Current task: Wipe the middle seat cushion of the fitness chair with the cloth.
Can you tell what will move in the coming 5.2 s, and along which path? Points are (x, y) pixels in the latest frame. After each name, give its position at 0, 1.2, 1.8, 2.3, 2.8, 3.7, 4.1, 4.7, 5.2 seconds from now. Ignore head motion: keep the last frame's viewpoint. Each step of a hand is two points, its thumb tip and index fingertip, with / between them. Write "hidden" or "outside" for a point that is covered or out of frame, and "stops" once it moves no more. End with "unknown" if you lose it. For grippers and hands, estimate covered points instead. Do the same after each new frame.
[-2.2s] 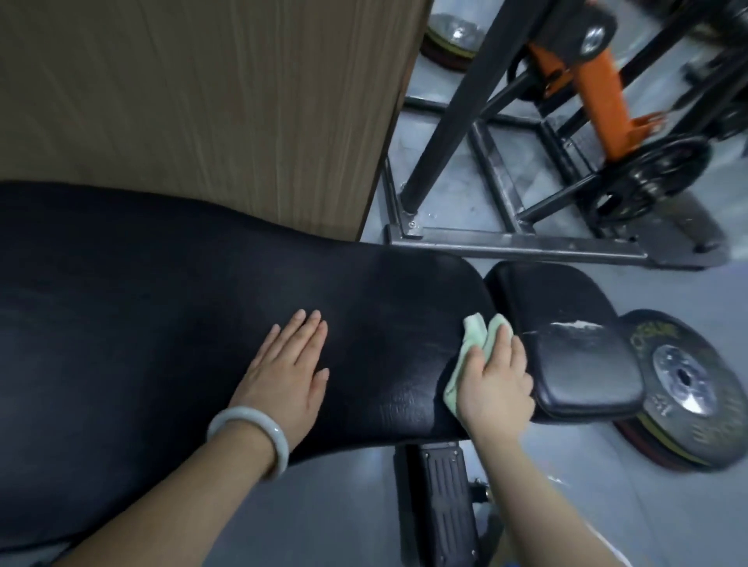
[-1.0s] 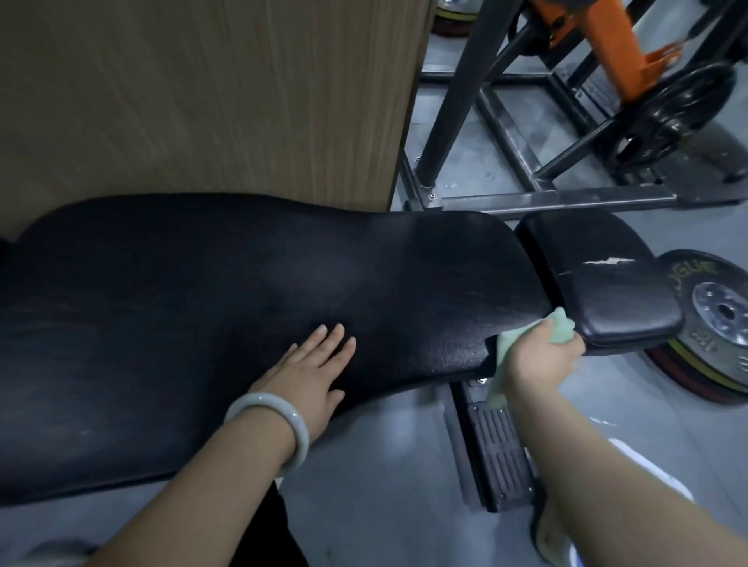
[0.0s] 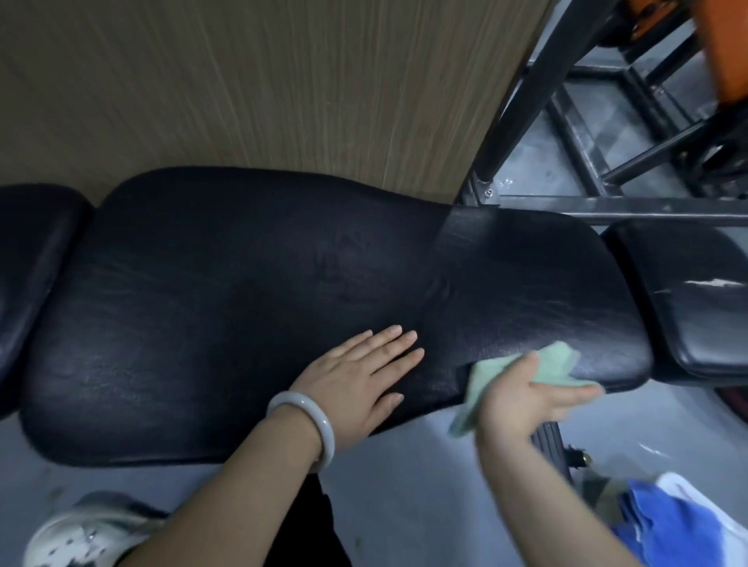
light green cloth: (514, 376) (477, 375) (503, 377) (461, 381) (434, 387) hidden hidden (368, 403) (334, 413)
left hand: (397, 389)/(410, 351) (380, 383)/(402, 347) (379, 383)/(401, 347) (379, 380)/(401, 344) (372, 377)/(398, 344) (208, 360)/(214, 312) (191, 357)/(205, 311) stops
right hand: (539, 357)/(598, 391) (488, 353)/(548, 375) (511, 349)/(577, 374) (471, 353)/(537, 372) (438, 360)/(506, 375) unknown

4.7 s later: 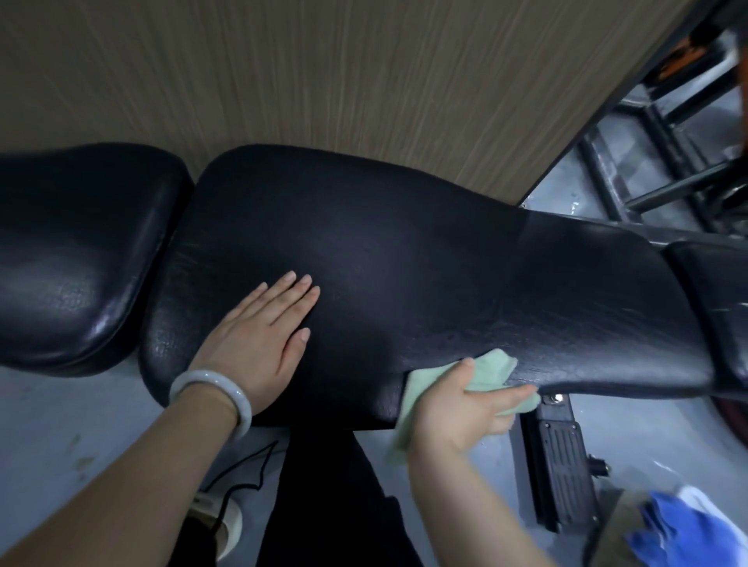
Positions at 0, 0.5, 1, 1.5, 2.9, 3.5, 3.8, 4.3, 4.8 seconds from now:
light green cloth: (459, 388) (431, 394) (449, 377) (359, 367) (180, 322) (180, 366) (175, 329) (194, 323) (186, 313)
left hand: (303, 323)/(310, 286) (303, 325)/(312, 288) (306, 321)/(316, 287) (217, 297)/(225, 264) (86, 278)/(108, 248) (89, 280)/(111, 250) (93, 282)/(111, 250) (87, 284)/(108, 251) (86, 284)/(109, 251)
right hand: (474, 361)/(533, 387) (442, 365)/(503, 376) (421, 376)/(454, 342) (342, 398)/(332, 336) (116, 343)/(143, 302) (155, 431)/(161, 342) (117, 366)/(178, 296) (145, 359)/(190, 299) (129, 337)/(177, 267)

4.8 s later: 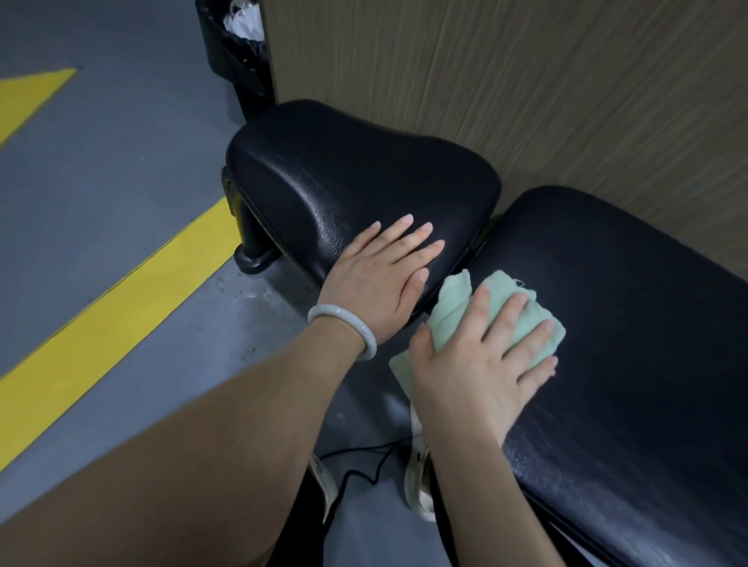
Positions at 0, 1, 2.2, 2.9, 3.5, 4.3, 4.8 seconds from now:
light green cloth: (482, 330) (466, 347) (479, 338) (476, 350) (475, 355) (553, 434) (559, 453)
left hand: (420, 262)/(433, 238) (419, 262)/(433, 240) (420, 263)/(433, 239) (419, 263)/(433, 238) (432, 268)/(433, 240) (496, 311)/(458, 248) (497, 302)/(463, 251)
right hand: (423, 324)/(490, 282) (415, 358)/(475, 312) (421, 351)/(496, 306) (410, 369)/(484, 328) (420, 370)/(489, 326) (496, 480)/(559, 403) (511, 505)/(565, 413)

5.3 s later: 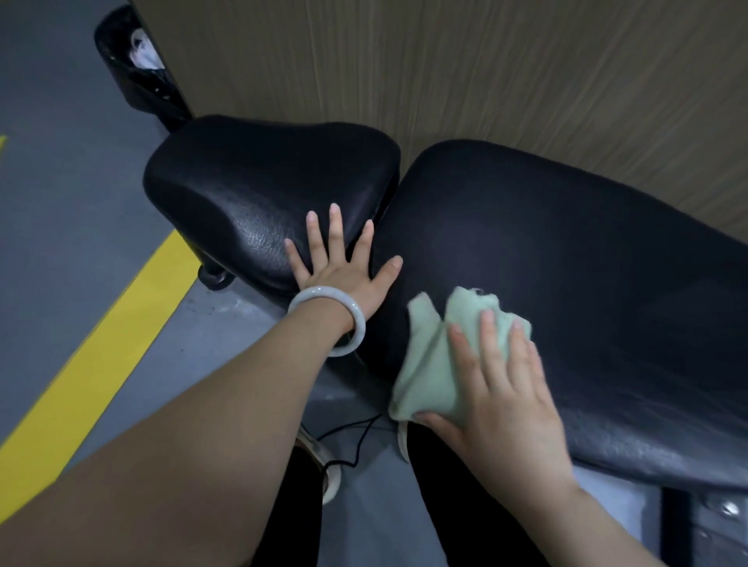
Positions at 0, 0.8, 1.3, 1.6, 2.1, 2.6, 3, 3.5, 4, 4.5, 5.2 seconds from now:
light green cloth: (456, 354) (487, 359) (488, 360) (499, 368) (482, 365) (480, 362) (455, 344) (575, 352) (681, 384) (687, 357) outside
left hand: (397, 257)/(368, 218) (396, 256)/(367, 216) (391, 261)/(372, 230) (420, 284)/(410, 250) (410, 285)/(418, 264) (409, 283)/(417, 264) (407, 283)/(419, 263) (415, 283)/(419, 264) (483, 300)/(468, 292) (519, 313)/(489, 305) (585, 352)/(537, 311)
right hand: (421, 409)/(462, 329) (433, 409)/(495, 330) (440, 415)/(499, 332) (464, 427)/(508, 340) (452, 428)/(492, 339) (447, 420)/(490, 331) (404, 387)/(464, 311) (524, 382)/(572, 298) (641, 391)/(665, 328) (671, 351)/(679, 304) outside

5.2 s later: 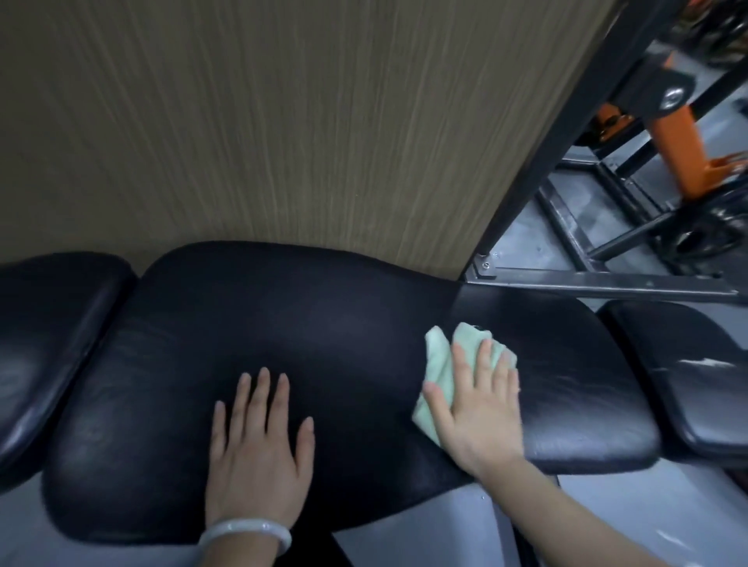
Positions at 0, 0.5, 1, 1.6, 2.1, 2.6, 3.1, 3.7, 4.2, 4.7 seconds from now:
light green cloth: (462, 380) (422, 379) (433, 389) (410, 397) (381, 405) (446, 397) (487, 374) (492, 375) (500, 382) (514, 388)
left hand: (304, 419)/(275, 389) (302, 421)/(280, 387) (300, 418)/(283, 387) (303, 420)/(295, 391) (312, 417)/(307, 388) (399, 407)/(378, 382) (433, 403)/(403, 364) (433, 401)/(407, 363) (436, 402)/(413, 365) (464, 392)/(439, 371)
right hand: (431, 382)/(458, 339) (387, 389)/(412, 346) (398, 394)/(424, 356) (379, 389)/(396, 338) (357, 397)/(352, 352) (431, 394)/(418, 352) (481, 362)/(468, 318) (478, 369)/(470, 326) (485, 373)/(478, 332) (499, 380)/(498, 343)

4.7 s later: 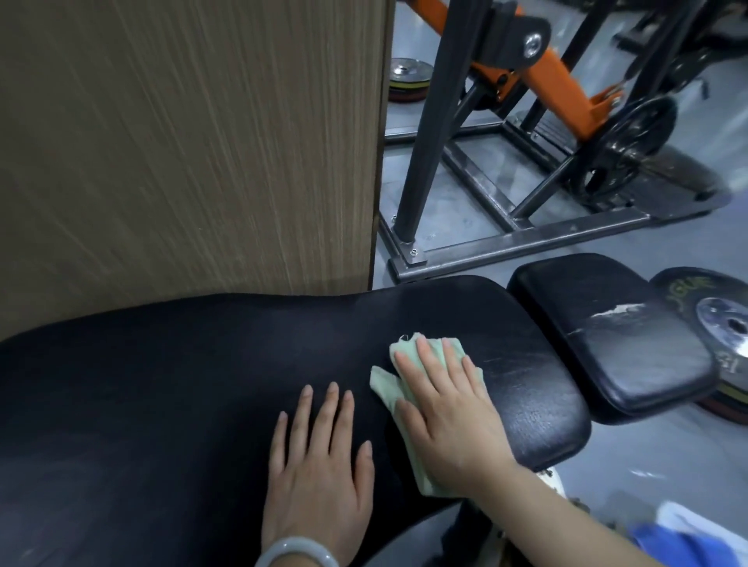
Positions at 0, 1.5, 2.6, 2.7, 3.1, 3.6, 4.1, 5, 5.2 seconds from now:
light green cloth: (424, 403) (519, 387) (518, 352) (507, 337) (496, 321) (489, 311) (508, 336) (518, 357) (510, 345)
left hand: (360, 432)/(342, 406) (425, 424)/(405, 403) (484, 379)/(456, 346) (483, 380)/(456, 345) (483, 378)/(457, 343) (484, 379)/(460, 343) (484, 378)/(460, 343) stops
right hand: (404, 401)/(401, 354) (503, 377)/(498, 334) (506, 334)/(493, 294) (489, 319)/(483, 282) (481, 302)/(474, 268) (469, 283)/(465, 259) (490, 304)/(498, 274) (510, 320)/(523, 290) (509, 303)/(522, 282)

